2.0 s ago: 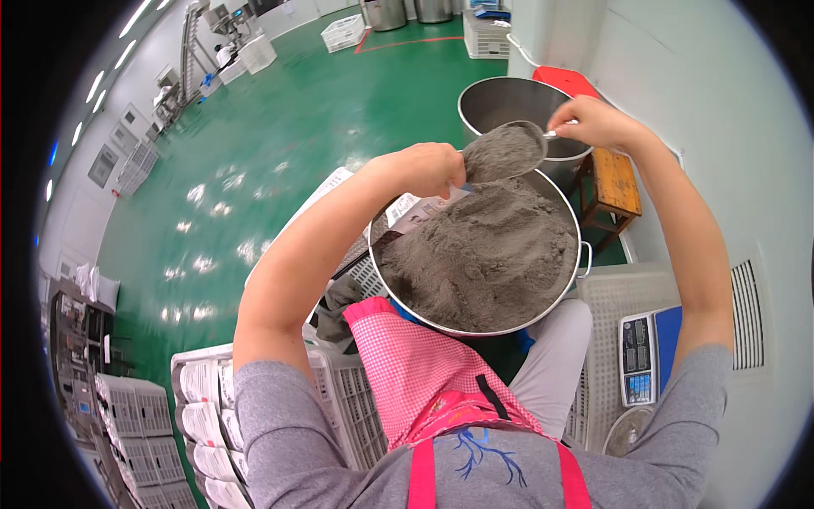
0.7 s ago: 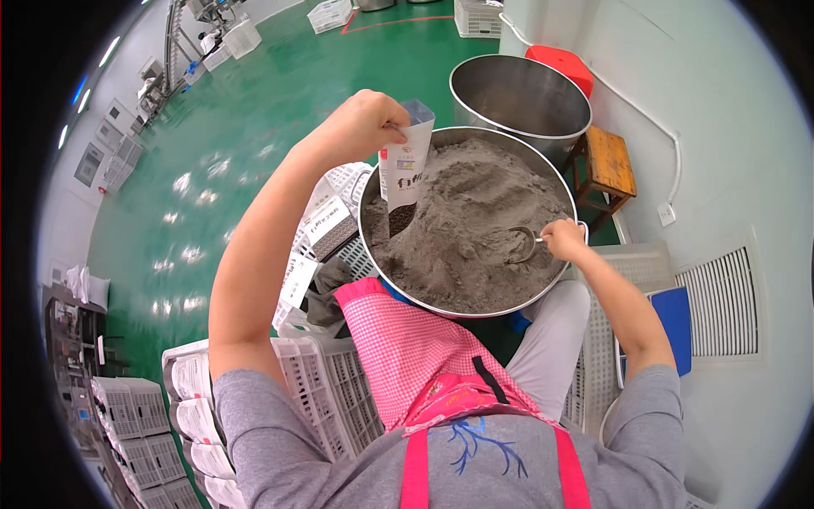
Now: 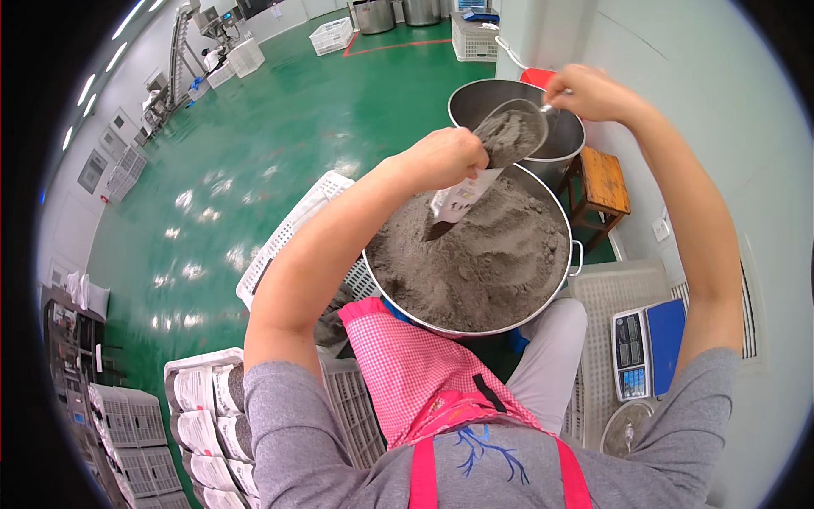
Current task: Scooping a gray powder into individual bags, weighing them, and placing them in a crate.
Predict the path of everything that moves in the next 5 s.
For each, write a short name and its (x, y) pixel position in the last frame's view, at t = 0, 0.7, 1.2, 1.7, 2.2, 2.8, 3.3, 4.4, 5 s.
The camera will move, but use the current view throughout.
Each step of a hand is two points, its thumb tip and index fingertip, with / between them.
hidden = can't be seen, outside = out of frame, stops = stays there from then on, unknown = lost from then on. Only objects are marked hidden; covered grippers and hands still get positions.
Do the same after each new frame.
large metal scoop: (511, 132) (543, 109) (491, 253) (536, 168) (525, 129) (498, 263) (509, 245) stops
white and brown pouch: (458, 201) (438, 177) (403, 181) (418, 196) (464, 203) (435, 198) (466, 214) (694, 350) (694, 349)
left hand: (471, 173)/(474, 169) (432, 154)/(435, 146) (394, 158)/(396, 152) (418, 175)/(421, 169) (465, 177)/(469, 171) (427, 182)/(430, 177) (461, 194)/(466, 190) (701, 341)/(701, 342) (678, 300)/(693, 302)
right hand: (559, 105)/(553, 105) (603, 104)/(602, 101) (527, 241)/(525, 241) (583, 154)/(580, 152) (587, 105)/(582, 103) (530, 260)/(527, 253) (495, 138)/(487, 144) (691, 482)/(706, 484) (632, 464)/(639, 464)

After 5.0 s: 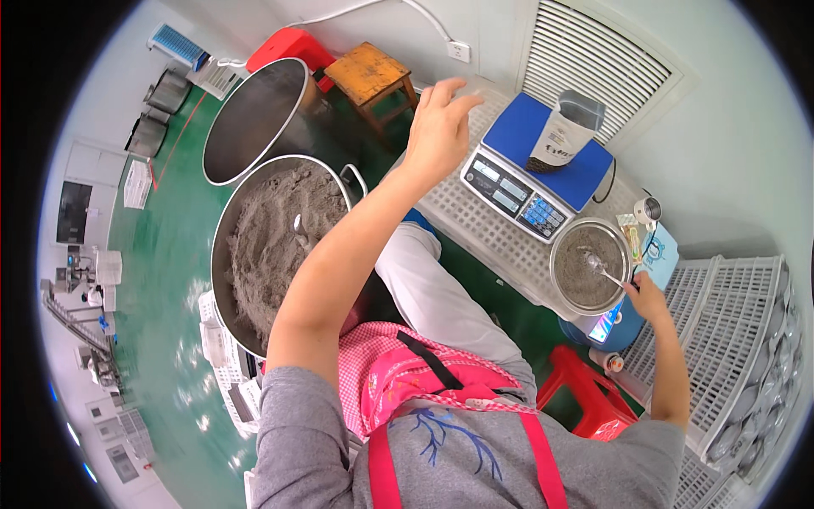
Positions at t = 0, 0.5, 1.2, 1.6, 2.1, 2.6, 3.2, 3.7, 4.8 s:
white and brown pouch: (563, 132) (563, 132) (563, 132) (563, 132) (563, 132) (563, 132) (563, 132) (563, 132) (509, 231)
small metal spoon: (603, 270) (603, 273) (612, 256) (642, 231) (594, 112) (623, 107) (642, 256) (612, 278) (612, 278)
left hand: (465, 117)/(485, 101) (448, 154)/(462, 137) (447, 226)/(455, 213) (442, 225)/(450, 214) (440, 225)/(446, 214) (440, 226)/(447, 215) (444, 226)/(451, 217) (511, 173)/(508, 154) (493, 242)/(497, 229)
right hand: (629, 286)/(639, 279) (628, 295)/(638, 289) (621, 253)/(617, 251) (684, 237)/(671, 238) (624, 88)/(611, 100) (674, 98)/(659, 100) (678, 257)/(667, 257) (639, 199)/(640, 192) (530, 240)/(527, 236)

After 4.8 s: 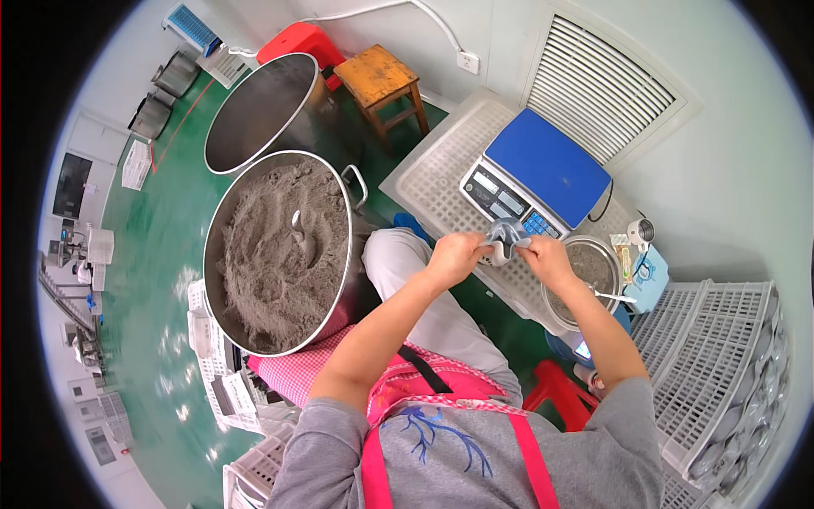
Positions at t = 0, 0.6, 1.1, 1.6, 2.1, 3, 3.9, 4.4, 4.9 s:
white and brown pouch: (504, 242) (486, 256) (497, 249) (427, 227) (286, 370) outside stops
left hand: (487, 252)/(491, 239) (480, 260)/(488, 245) (477, 258)/(488, 240) (405, 253)/(400, 249) (270, 399)/(265, 399) outside outside (241, 405)/(229, 401) (252, 387)/(250, 388)
right hand: (523, 252)/(520, 248) (493, 254)/(492, 252) (534, 250)/(529, 232) (456, 191)/(445, 189) (273, 305)/(269, 310) (277, 372)/(277, 371) (311, 344)/(312, 342) (340, 311)/(341, 310) (350, 305)/(350, 304)

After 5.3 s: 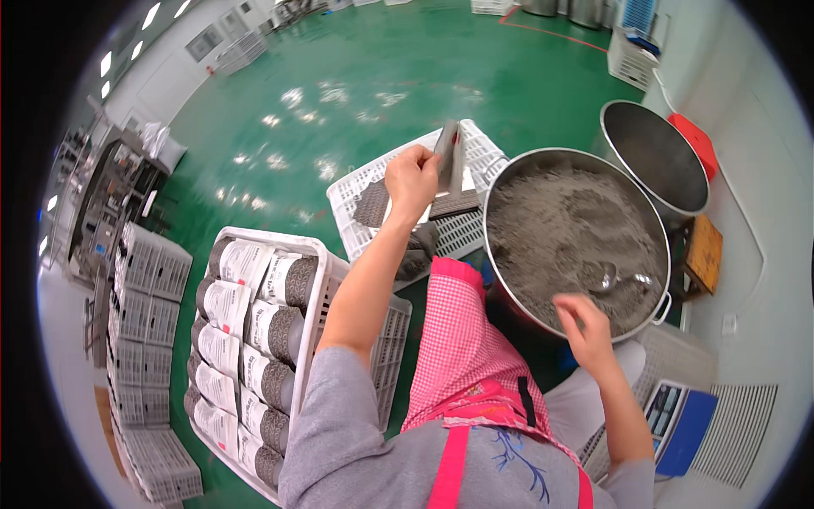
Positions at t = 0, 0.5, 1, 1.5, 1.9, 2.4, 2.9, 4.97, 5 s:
white and brown pouch: (446, 155) (492, 176) (385, 218) (376, 228) (380, 220) (403, 270) (423, 252) (453, 257) (457, 261)
white and brown pouch: (457, 163) (509, 180) (437, 213) (429, 217) (427, 191) (398, 208) stops
left hand: (440, 158)/(435, 163) (479, 187)/(477, 195) (383, 215)/(385, 220) (368, 229)/(371, 230) (396, 269)/(396, 267) (418, 314)/(418, 311) (451, 277)/(448, 284) (462, 309)/(460, 300) (459, 308)/(458, 299)
right hand: (566, 315)/(563, 304) (496, 203)/(512, 170) (452, 207)/(441, 210) (454, 207)/(445, 211) (443, 180)/(437, 181) (425, 217)/(424, 218) (451, 266)/(453, 258) (471, 304)/(473, 302) (470, 304)/(472, 301)

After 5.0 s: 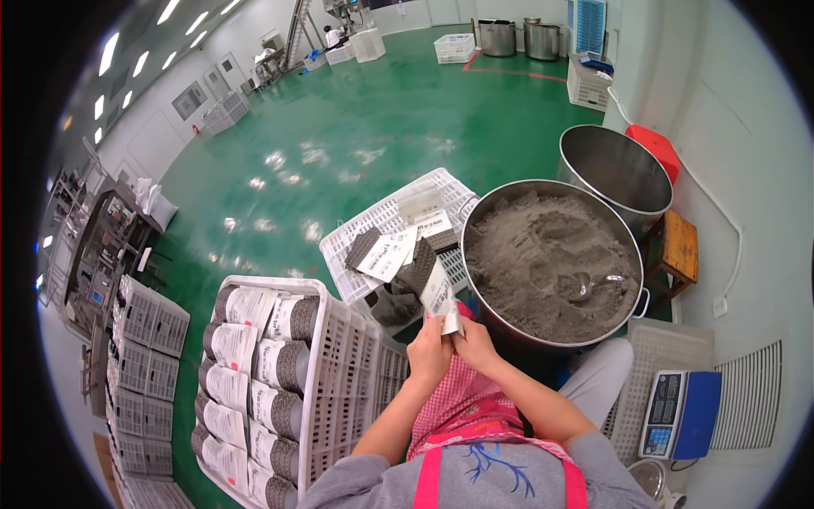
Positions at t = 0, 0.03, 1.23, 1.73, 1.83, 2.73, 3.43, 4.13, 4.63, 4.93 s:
large metal scoop: (576, 286) (576, 286) (576, 286) (576, 286) (576, 286) (576, 286) (576, 286) (576, 288) (596, 215) (569, 237)
white and brown pouch: (432, 285) (437, 288) (523, 275) (539, 308) (535, 323) (525, 349) (528, 407) (484, 315) (462, 278) (458, 260)
left hand: (448, 332)/(445, 324) (445, 331)/(443, 323) (530, 343)/(528, 347) (482, 281)/(482, 272) (475, 279)/(479, 284) (459, 330)/(464, 341) (522, 421)/(533, 404) (460, 341)/(459, 332) (448, 299)/(444, 292) (444, 277)/(444, 270)
right hand: (456, 328)/(458, 326) (455, 328)/(457, 325) (527, 279)/(507, 269) (541, 303)/(520, 296) (541, 314)/(519, 307) (573, 351)/(550, 343) (535, 426)/(538, 421) (603, 287)/(609, 278) (620, 209)/(618, 206) (600, 232)/(597, 228)

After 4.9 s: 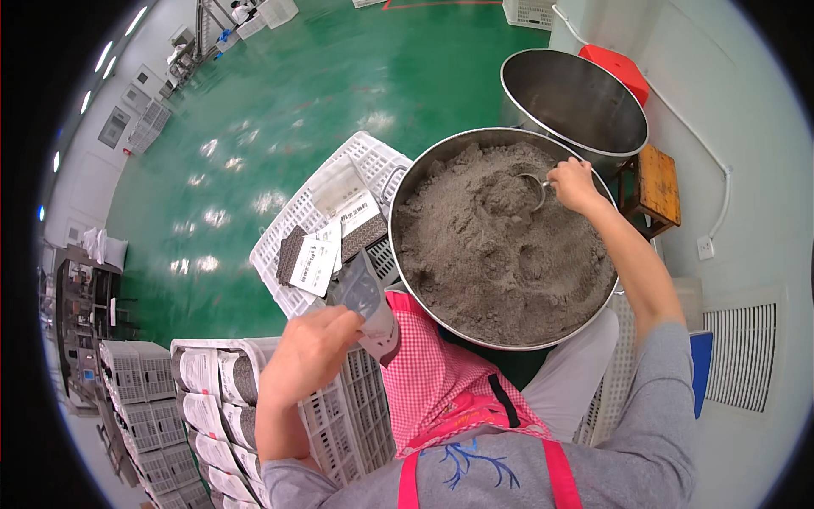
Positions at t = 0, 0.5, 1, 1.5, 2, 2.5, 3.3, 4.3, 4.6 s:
large metal scoop: (524, 193) (564, 195) (582, 161) (595, 87) (574, 232) (596, 158) (590, 124) (563, 231) (538, 249)
white and brown pouch: (370, 309) (443, 202) (506, 216) (510, 188) (460, 184) (468, 188) (513, 204) (467, 223) (460, 229)
left hand: (358, 337)/(354, 332) (420, 212)/(429, 208) (535, 187)/(540, 181) (518, 147)/(527, 138) (452, 146)/(459, 136) (472, 156)/(480, 151) (522, 163)/(527, 158) (418, 216)/(440, 213) (417, 218)/(432, 217)
right hand: (563, 186)/(559, 180) (614, 197)/(609, 192) (612, 136)/(608, 131) (650, 63)/(645, 56) (608, 229)/(604, 225) (645, 163)/(643, 158) (654, 113)/(646, 105) (606, 227)/(606, 222) (580, 243)/(578, 237)

